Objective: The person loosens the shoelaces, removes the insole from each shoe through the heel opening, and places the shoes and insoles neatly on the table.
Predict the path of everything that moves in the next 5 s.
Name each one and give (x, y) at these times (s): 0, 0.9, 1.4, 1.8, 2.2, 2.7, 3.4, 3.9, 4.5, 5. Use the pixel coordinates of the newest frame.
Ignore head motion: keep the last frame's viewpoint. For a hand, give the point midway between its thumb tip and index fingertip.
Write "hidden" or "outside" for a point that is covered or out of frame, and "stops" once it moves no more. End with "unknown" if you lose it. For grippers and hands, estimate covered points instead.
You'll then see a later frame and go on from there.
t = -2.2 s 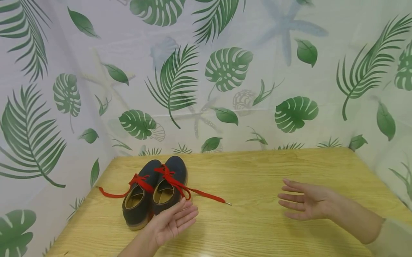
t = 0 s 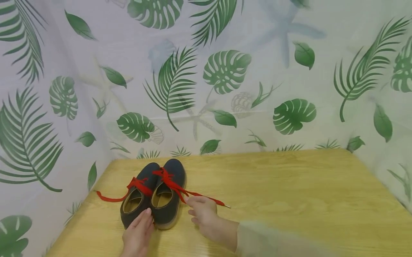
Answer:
navy shoe with red laces: (168, 192) (171, 192) (174, 192) (178, 192) (180, 194) (183, 195) (186, 195) (189, 198) (195, 201) (195, 201)
red shoelace: (174, 185) (176, 183) (178, 182) (181, 182) (182, 182) (184, 183) (187, 182) (188, 184) (191, 189) (191, 189)
left hand: (158, 201) (168, 197) (174, 195) (183, 197) (186, 199) (193, 201) (196, 198) (189, 194) (201, 200) (198, 196)
right hand: (195, 192) (187, 192) (190, 192) (195, 193) (199, 193) (204, 194) (208, 197) (215, 199) (224, 201) (227, 202)

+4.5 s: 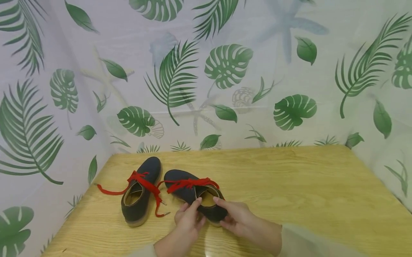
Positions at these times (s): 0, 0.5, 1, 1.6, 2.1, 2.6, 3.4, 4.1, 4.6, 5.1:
navy shoe with red laces: (195, 195) (196, 195) (198, 198) (202, 201) (212, 206) (221, 209) (238, 211) (248, 211) stops
red shoelace: (191, 183) (191, 183) (196, 186) (205, 187) (216, 192) (222, 197) (233, 203) (239, 205) (236, 205) (233, 207)
left hand: (201, 194) (198, 190) (203, 182) (216, 187) (225, 197) (227, 200) (232, 202) (230, 208) (221, 197) (210, 207)
right hand: (224, 195) (227, 196) (228, 199) (234, 199) (248, 199) (258, 198) (278, 198) (286, 195) stops

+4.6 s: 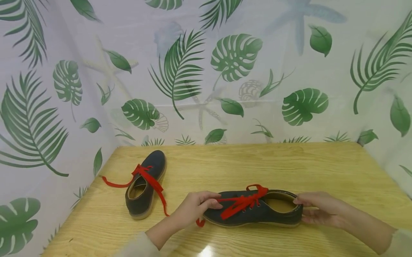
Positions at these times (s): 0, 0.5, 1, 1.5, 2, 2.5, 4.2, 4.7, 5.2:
red shoelace: (241, 202) (238, 204) (238, 198) (238, 197) (236, 196) (235, 195) (234, 200) stops
left hand: (226, 194) (215, 204) (208, 174) (191, 169) (174, 168) (151, 165) unknown

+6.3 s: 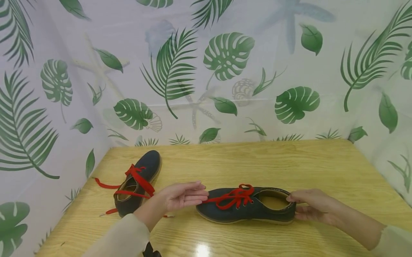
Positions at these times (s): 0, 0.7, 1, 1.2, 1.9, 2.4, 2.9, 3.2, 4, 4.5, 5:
red shoelace: (228, 198) (228, 198) (232, 199) (234, 199) (231, 192) (222, 195) (217, 184) (209, 182) (187, 189) (188, 195) (189, 202)
left hand: (210, 180) (240, 178) (249, 184) (252, 187) (229, 159) (215, 152) (179, 137) (162, 137) (116, 163) unknown

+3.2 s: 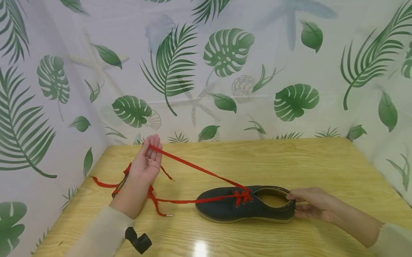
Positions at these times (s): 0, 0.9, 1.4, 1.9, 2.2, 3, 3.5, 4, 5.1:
red shoelace: (209, 180) (187, 187) (187, 193) (188, 200) stops
left hand: (161, 135) (114, 161) unknown

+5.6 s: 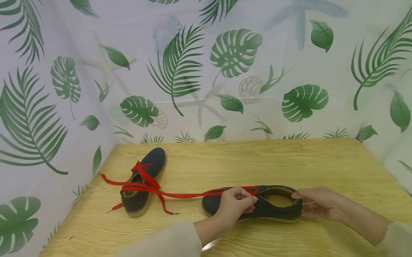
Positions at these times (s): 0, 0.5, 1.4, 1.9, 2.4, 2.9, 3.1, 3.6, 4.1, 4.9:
red shoelace: (195, 196) (195, 196) (195, 195) (197, 195) (197, 195) (197, 195) (198, 196) (200, 191) (214, 175) (198, 173)
left hand: (258, 193) (259, 191) (254, 187) (253, 187) (251, 188) (246, 184) (242, 180) (236, 170) (217, 161) (172, 148)

